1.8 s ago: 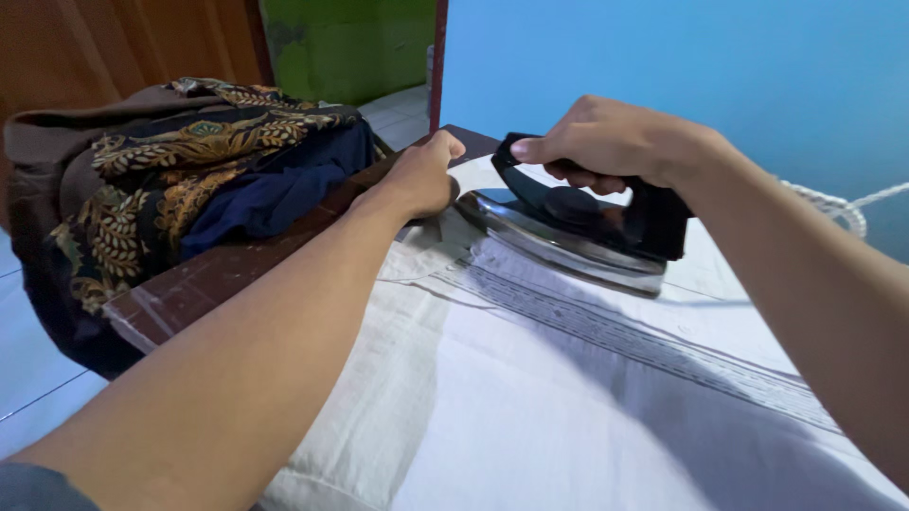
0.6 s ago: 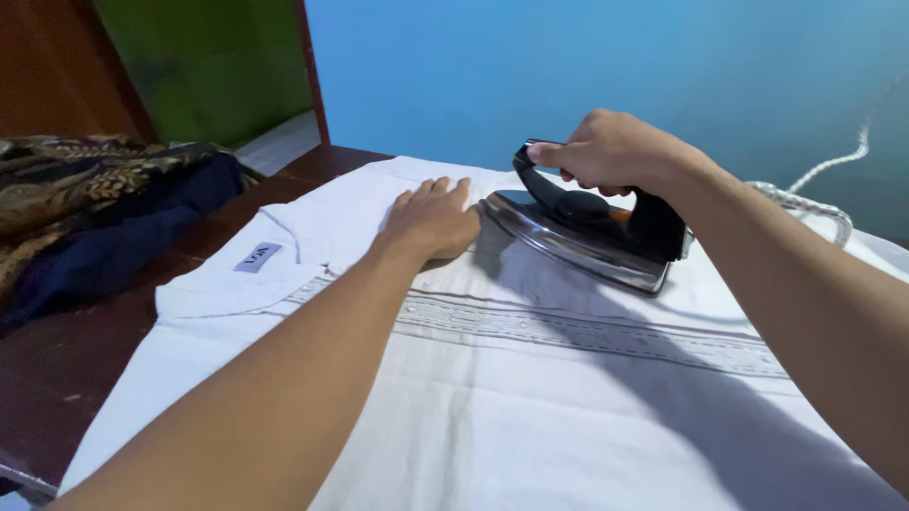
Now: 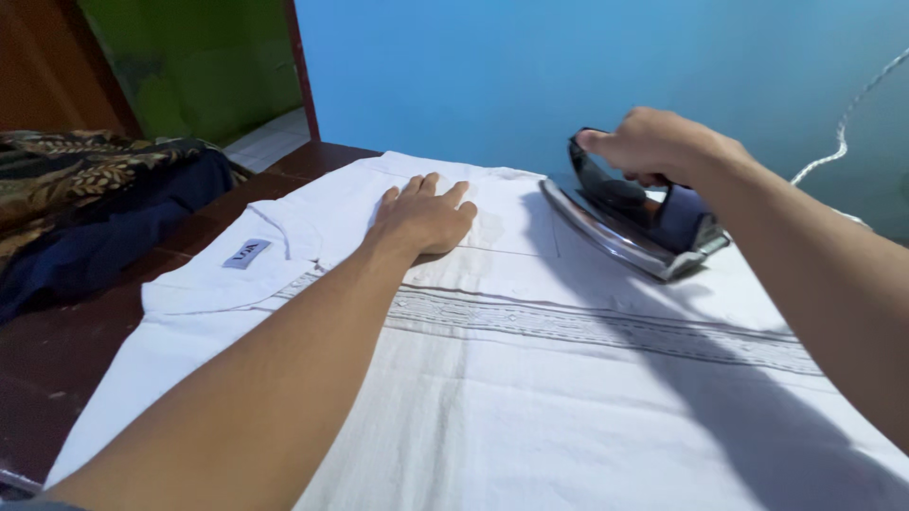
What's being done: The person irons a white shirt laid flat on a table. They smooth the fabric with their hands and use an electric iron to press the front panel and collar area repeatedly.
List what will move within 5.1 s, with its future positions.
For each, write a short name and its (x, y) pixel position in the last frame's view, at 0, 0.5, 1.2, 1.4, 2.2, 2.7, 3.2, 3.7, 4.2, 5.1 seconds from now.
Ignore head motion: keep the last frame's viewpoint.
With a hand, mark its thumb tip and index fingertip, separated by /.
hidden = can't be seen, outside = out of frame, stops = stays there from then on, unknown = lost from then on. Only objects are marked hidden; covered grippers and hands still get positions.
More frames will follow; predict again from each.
black and chrome electric iron: (635, 209) (742, 232) (854, 239) (814, 247) (853, 254) (843, 238) (776, 242) (559, 221) (649, 212) (765, 240)
left hand: (467, 207)/(462, 181) (542, 199)/(525, 166) (582, 208)/(560, 181) (577, 209)/(560, 184) (575, 211)/(567, 187) (546, 210)/(537, 185) (465, 210)/(466, 191) (422, 195)/(440, 171) (470, 219)/(468, 193) (540, 213)/(526, 185)
right hand: (583, 138)/(636, 181) (694, 155)/(756, 204) (789, 158)/(844, 202) (751, 173)/(812, 215) (793, 176)/(838, 220) (793, 162)/(844, 207) (724, 179)/(750, 202) (498, 158)/(543, 191) (596, 146)/(637, 177) (709, 162)/(751, 201)

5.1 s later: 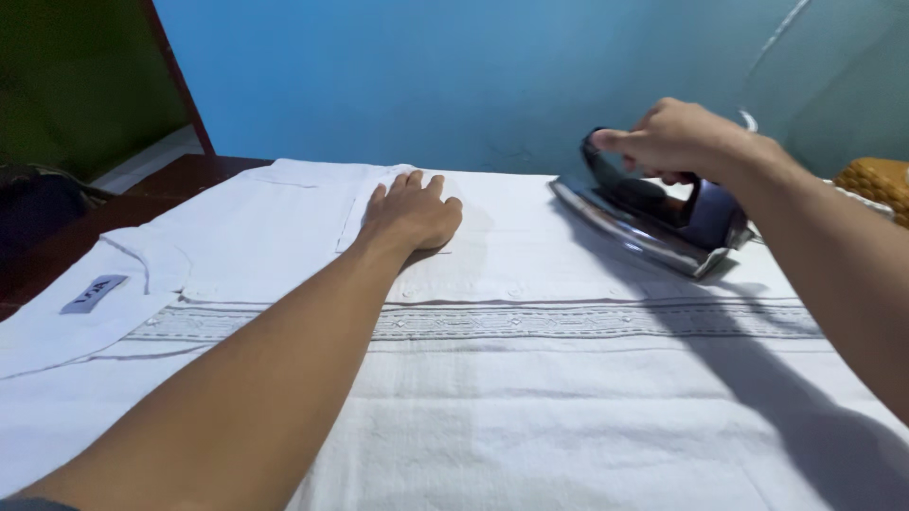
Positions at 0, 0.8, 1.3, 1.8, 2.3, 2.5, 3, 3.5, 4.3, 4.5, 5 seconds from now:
black and chrome electric iron: (653, 207) (656, 227) (737, 224) (728, 211) (581, 219) (507, 220) (321, 235) (256, 228) (239, 239) (213, 237) (216, 237)
left hand: (449, 203)/(436, 176) (453, 203)/(437, 178) (452, 203)/(436, 179) (443, 204)/(434, 191) (373, 212)/(366, 187) (294, 221)/(290, 195) (126, 243)/(132, 217) (125, 255)/(123, 241) (83, 247)/(71, 213) (85, 245)/(60, 207) (80, 255)/(68, 206)
right hand: (598, 140)/(639, 173) (600, 179)/(642, 201) (678, 156)/(722, 194) (679, 146)/(723, 182) (518, 172)/(563, 195) (444, 180)/(492, 198) (218, 197)/(294, 211) (128, 166)/(222, 194) (106, 192)/(213, 208) (62, 177)/(183, 205) (79, 185)/(195, 203)

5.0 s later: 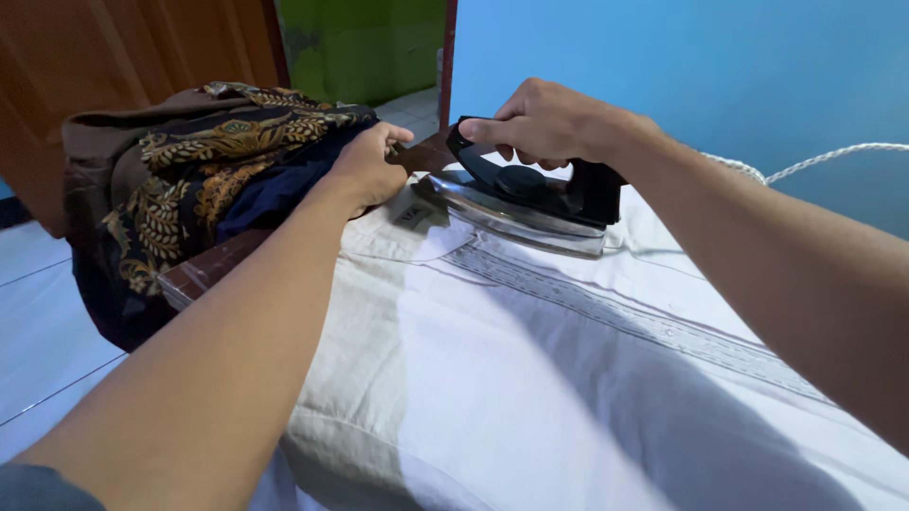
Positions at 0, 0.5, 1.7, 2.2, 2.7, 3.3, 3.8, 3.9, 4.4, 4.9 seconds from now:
black and chrome electric iron: (525, 193) (514, 190) (656, 72) (631, 200) (587, 214) (567, 210) (576, 217) (572, 218) (574, 216) (565, 211)
left hand: (405, 178)/(407, 142) (407, 177)/(391, 121) (451, 193)/(438, 178) (442, 176)/(456, 164) (474, 194)/(464, 170) (465, 188)/(472, 170) (470, 193)/(468, 167) stops
right hand: (466, 130)/(521, 163) (455, 119)/(517, 151) outside/(687, 17) (583, 122)/(640, 168) (542, 170)/(588, 197) (516, 171)/(544, 179) (524, 173)/(543, 178) (518, 172)/(537, 178) (525, 170)/(569, 192) (508, 165)/(536, 171)

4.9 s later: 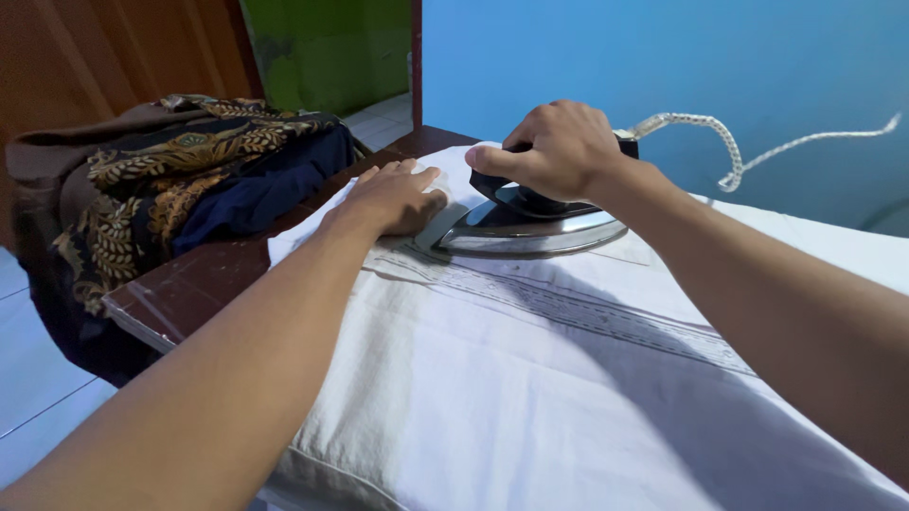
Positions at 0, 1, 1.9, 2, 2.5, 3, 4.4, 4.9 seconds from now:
black and chrome electric iron: (543, 206) (548, 204) (624, 216) (620, 217) (626, 224) (617, 226) (703, 238) (706, 252)
left hand: (443, 196)/(438, 167) (431, 186)/(439, 168) (483, 181)/(470, 168) (497, 182)/(479, 165) (498, 185)/(481, 165) (495, 186)/(482, 167) (568, 195)/(566, 169) (566, 202)/(567, 181)
right hand: (475, 163)/(508, 165) (478, 156)/(518, 161) (576, 171)/(632, 191) (573, 171)/(612, 190) (578, 168)/(626, 196) (573, 167)/(616, 196) (663, 181)/(676, 199) (677, 193)/(718, 218)

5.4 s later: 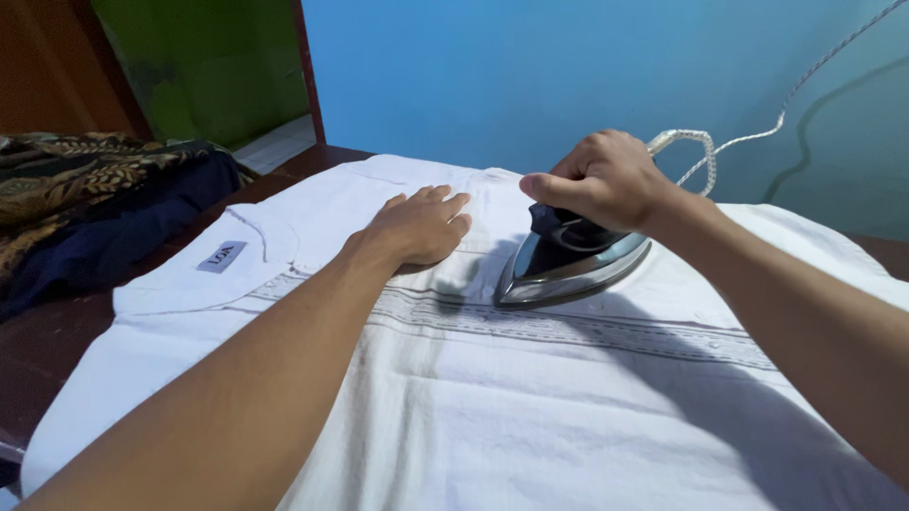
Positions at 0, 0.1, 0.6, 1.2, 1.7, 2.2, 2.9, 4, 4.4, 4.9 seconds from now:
black and chrome electric iron: (577, 251) (573, 254) (584, 251) (592, 237) (677, 249) (662, 263) (662, 263) (661, 263) (659, 268) (746, 243)
left hand: (461, 218)/(461, 194) (463, 219)/(461, 194) (497, 207)/(467, 181) (512, 221)/(526, 192) (531, 224)/(527, 196) (571, 223)/(541, 180) (587, 235)/(566, 198) stops
right hand: (530, 185)/(560, 204) (531, 192)/(576, 214) (540, 195)/(591, 211) (549, 181)/(578, 199) (647, 201)/(651, 205) (632, 203)/(636, 210) (633, 200)/(635, 211) (641, 192)/(676, 212) (639, 201)/(667, 221) (715, 179)/(734, 192)

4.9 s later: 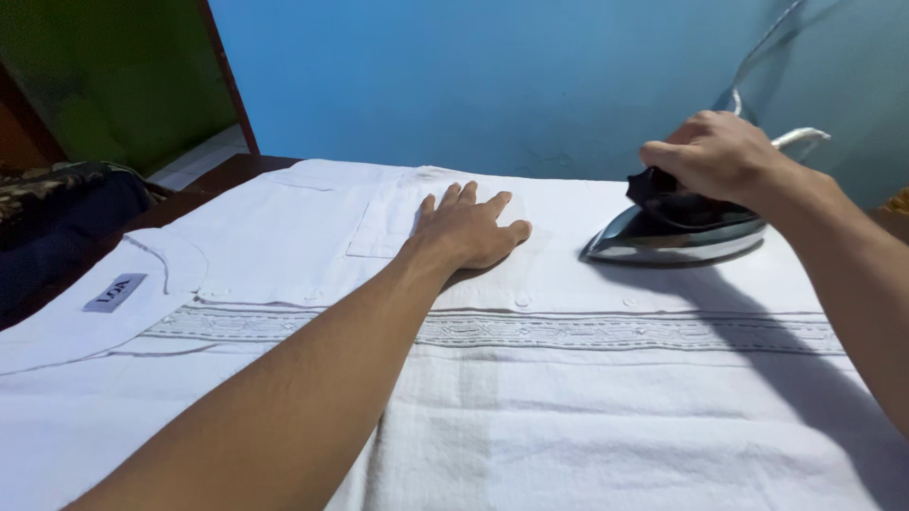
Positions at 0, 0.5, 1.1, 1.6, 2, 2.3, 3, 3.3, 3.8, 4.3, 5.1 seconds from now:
black and chrome electric iron: (682, 220) (689, 219) (687, 220) (687, 223) (702, 249) (695, 252) (690, 255) (739, 246) (761, 234) (870, 207) (780, 246)
left hand: (525, 227)/(504, 193) (523, 228)/(504, 194) (524, 229)/(504, 196) (524, 230)/(505, 195) (522, 230)/(504, 194) (522, 230)/(504, 194) (542, 234)/(520, 198) (575, 246)/(557, 209) (571, 247)/(552, 210) (571, 241)/(551, 204) (586, 246)/(570, 211)
right hand: (648, 159)/(667, 171) (656, 158)/(672, 171) (658, 159)/(676, 179) (657, 161)/(676, 176) (687, 199)/(692, 197) (661, 198)/(673, 186) (655, 191)/(675, 198) (722, 202)/(730, 184) (728, 169)/(753, 168) (801, 74)/(853, 151) (704, 167)/(767, 214)

